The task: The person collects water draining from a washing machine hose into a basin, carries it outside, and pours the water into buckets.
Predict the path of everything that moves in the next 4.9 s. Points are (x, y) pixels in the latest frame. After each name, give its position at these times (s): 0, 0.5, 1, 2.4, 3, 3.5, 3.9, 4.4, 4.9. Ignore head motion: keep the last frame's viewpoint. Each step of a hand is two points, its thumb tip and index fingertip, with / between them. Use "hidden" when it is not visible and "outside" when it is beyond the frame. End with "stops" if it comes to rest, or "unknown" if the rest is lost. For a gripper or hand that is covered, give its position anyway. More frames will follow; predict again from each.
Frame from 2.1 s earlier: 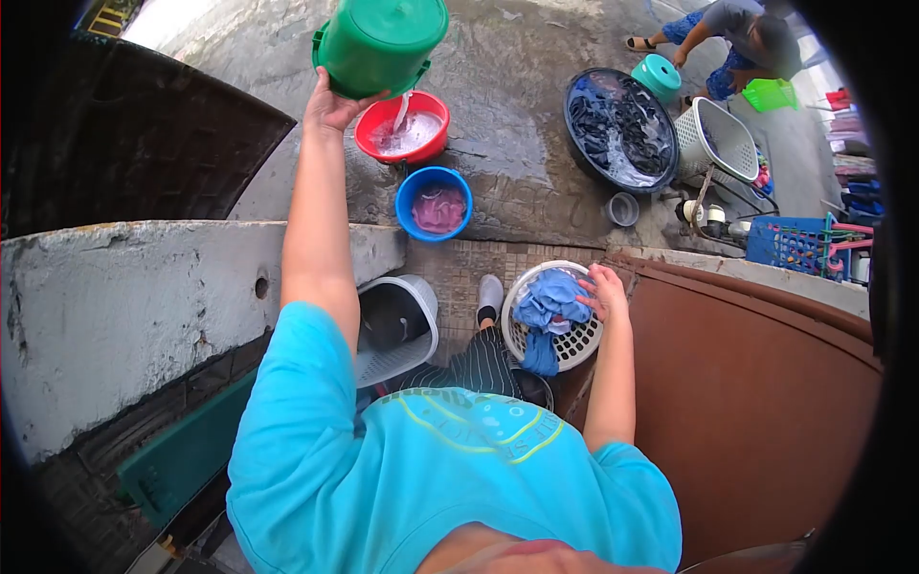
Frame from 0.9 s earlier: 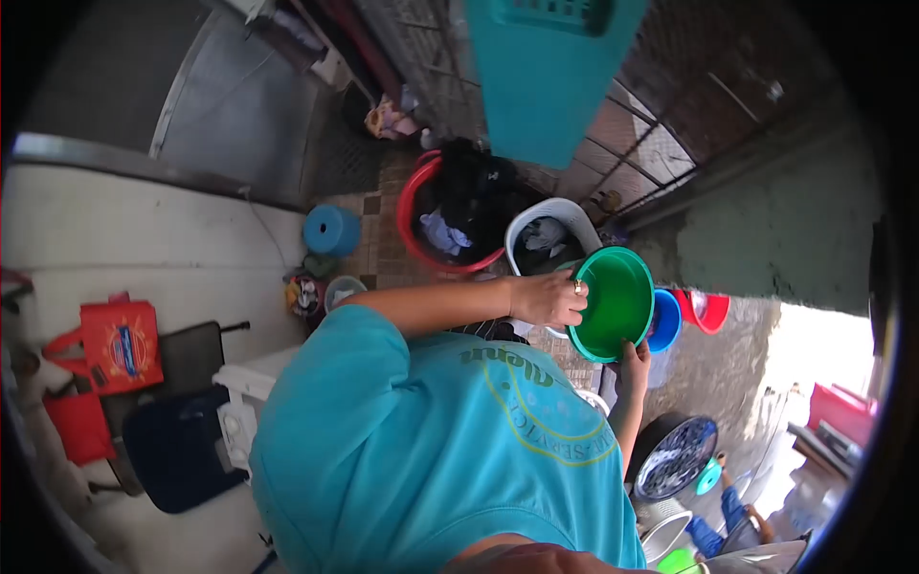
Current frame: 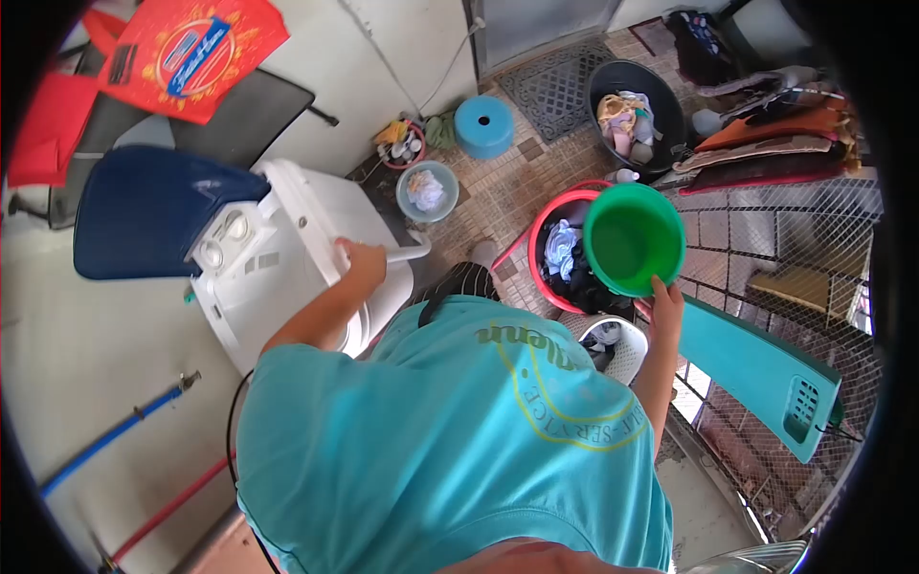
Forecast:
green plastic bucket: (633, 240) (584, 211) (545, 176) (557, 164) (545, 172) stops
white washing machine drain hose: (402, 254) (406, 238) (467, 187) (514, 195) (510, 188) stops
left hand: (377, 279)/(370, 260) (372, 257)/(372, 259) (466, 191)/(468, 190) (502, 206)/(504, 192) (490, 203)/(497, 186) (492, 202)/(499, 185) stops
right hand: (656, 277)/(654, 275) (610, 233)/(614, 246) (563, 190)/(567, 198) (563, 171)/(570, 172) (565, 175)/(571, 173) (547, 196)/(566, 189) (546, 201)/(556, 190) (544, 201)/(553, 191) (552, 198)/(578, 195)

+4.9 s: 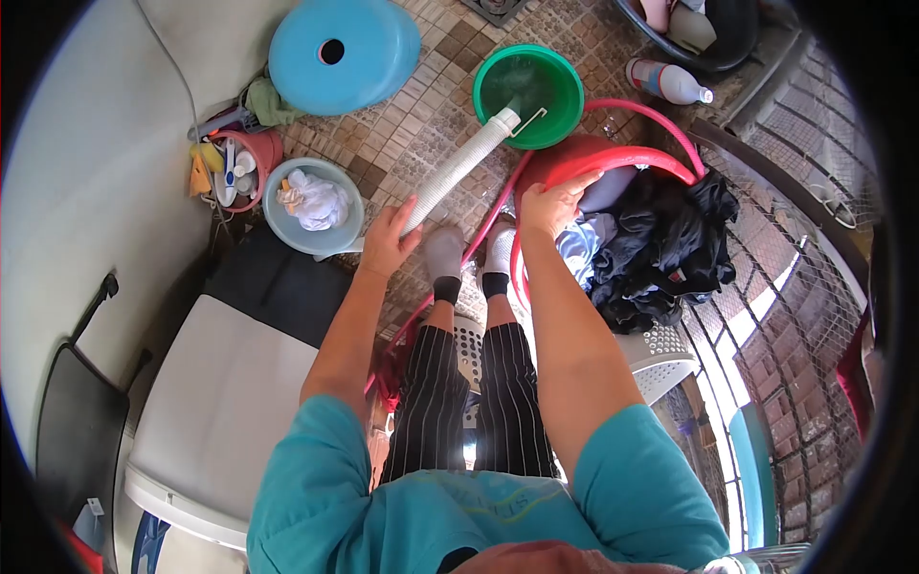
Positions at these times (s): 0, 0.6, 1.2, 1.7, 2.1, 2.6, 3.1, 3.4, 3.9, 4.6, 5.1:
white washing machine drain hose: (444, 179) (448, 178) (455, 176) (455, 175) (457, 172) (453, 172) (448, 181) (448, 186) (452, 184) (465, 175) (463, 176)
left hand: (418, 228)/(415, 197) (421, 227)/(418, 193) (432, 225)/(431, 190) (432, 220)/(431, 186) (433, 216)/(432, 183) (433, 216)/(428, 180) (425, 227)/(420, 193) (425, 231)/(421, 196) (429, 230)/(425, 197) (441, 218)/(439, 185) (440, 218)/(438, 184)

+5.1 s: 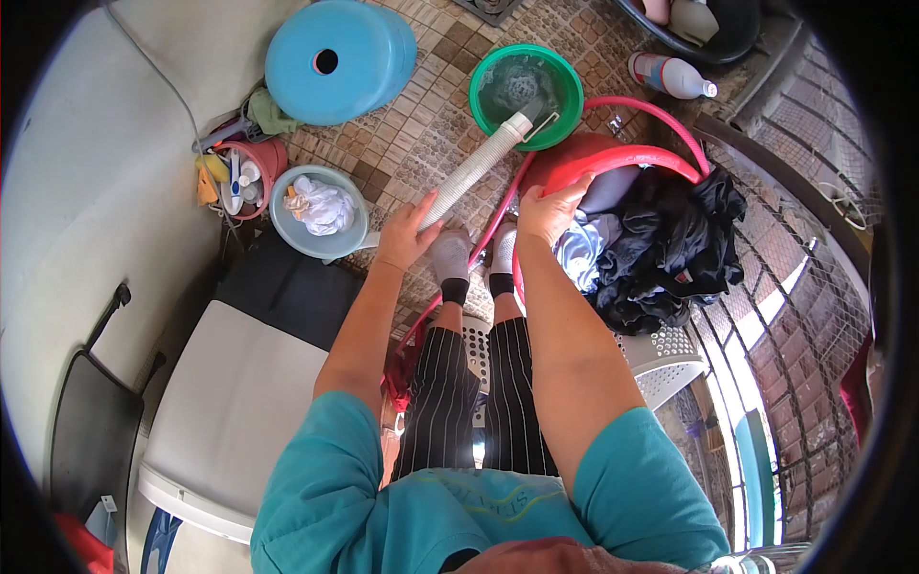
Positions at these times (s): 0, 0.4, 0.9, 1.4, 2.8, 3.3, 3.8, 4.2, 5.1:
green plastic bucket: (526, 96) (526, 96) (526, 96) (526, 96) (526, 96) (526, 96) (527, 98) (492, 136) outside
white washing machine drain hose: (461, 181) (459, 183) (452, 185) (447, 195) (437, 187) (421, 113) (426, 148) stops
left hand: (440, 224)/(436, 190) (437, 226)/(433, 192) (434, 230)/(427, 196) (427, 240)/(419, 207) (416, 239)/(404, 208) (419, 149)/(400, 123) (500, 124)/(497, 115) (456, 165)/(456, 154) (369, 573)/(362, 548)
right hand: (547, 189)/(595, 176) (546, 190)/(594, 176) (548, 190)/(594, 176) (546, 190)/(594, 176) (545, 191)/(593, 177) (546, 191)/(592, 177) (548, 190)/(593, 178) (548, 187)/(594, 179) (639, 480)/(651, 467)

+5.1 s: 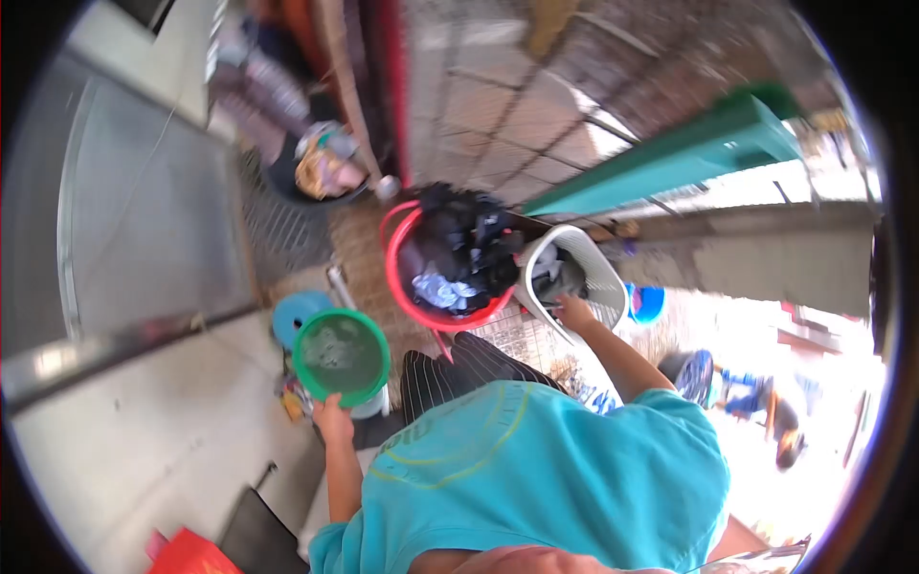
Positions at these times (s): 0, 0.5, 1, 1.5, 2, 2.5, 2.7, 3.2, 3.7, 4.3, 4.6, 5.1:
green plastic bucket: (340, 357) (381, 319) (557, 337) (678, 385) (722, 397) (750, 380) (754, 366) (747, 311) (723, 299) (700, 280) (704, 268) (707, 268)
left hand: (337, 395)/(329, 383) (337, 349)/(337, 326) (507, 331)/(513, 319) (650, 364)/(654, 360) (705, 364)/(706, 365) (738, 358)/(733, 349) (783, 346)/(792, 337) (809, 311)/(811, 307) (807, 306)/(808, 301) (799, 278)/(801, 273) (789, 269)/(791, 263) (783, 272)/(784, 267)
right hand: (552, 311)/(556, 299) (582, 389)/(587, 380) (616, 449)/(617, 442) (673, 424)/(665, 414) (697, 409)/(695, 406) (724, 395)/(728, 392) (731, 382)/(735, 379) (733, 322)/(735, 322) (716, 302)/(715, 304) (696, 281)/(694, 285) (702, 258)/(699, 262) (701, 255)/(699, 261)

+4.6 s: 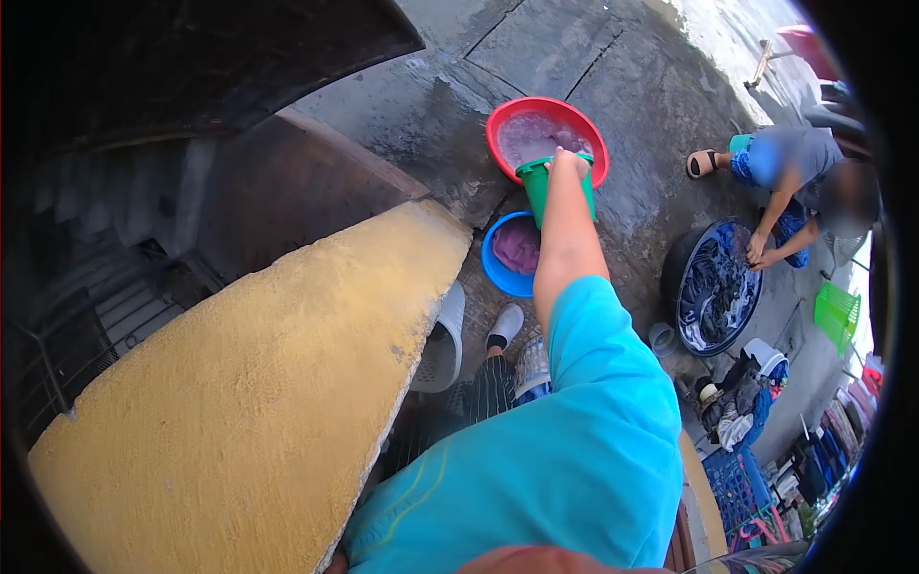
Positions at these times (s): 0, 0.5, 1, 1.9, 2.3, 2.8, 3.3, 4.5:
green plastic bucket: (550, 188) (556, 182) (584, 247) (540, 493) (546, 499) (550, 499) (556, 498) (553, 489)
left hand: (273, 512)/(256, 507) (289, 501)/(276, 494) (374, 519)/(369, 513) outside outside outside outside outside
right hand: (558, 149)/(562, 159) (553, 147)/(557, 158) (588, 276)/(589, 278) (546, 505)/(545, 505) (540, 510)/(540, 510) (549, 512)/(549, 512) (552, 512)/(551, 514) (556, 504)/(556, 503)

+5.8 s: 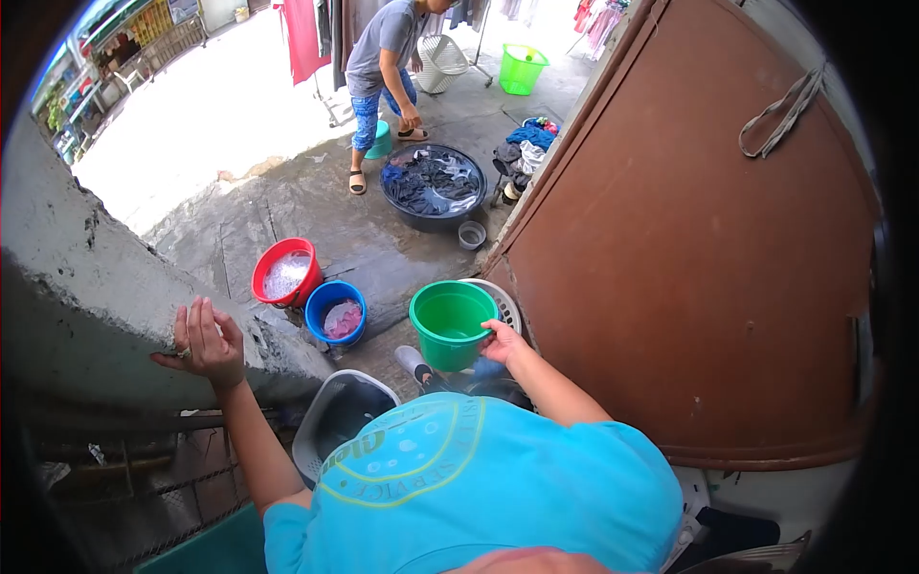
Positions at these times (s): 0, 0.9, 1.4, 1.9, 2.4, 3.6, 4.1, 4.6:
green plastic bucket: (454, 323) (420, 272) (434, 251) (435, 215) (421, 223) (441, 265) (446, 258) (446, 258)
left hand: (212, 309)/(208, 299) (205, 285)/(198, 281) (222, 240)/(215, 239) (386, 196)/(375, 212) (396, 223)/(398, 226) (429, 270)/(425, 271) (385, 284)/(384, 282) (352, 254)/(350, 256)
right hand: (482, 323)/(484, 322) (441, 258)/(442, 260) (454, 239)/(455, 241) (458, 213)/(459, 214) (444, 229)/(451, 236) (443, 505)/(443, 509) (479, 427)/(478, 428) (465, 275)/(469, 282)

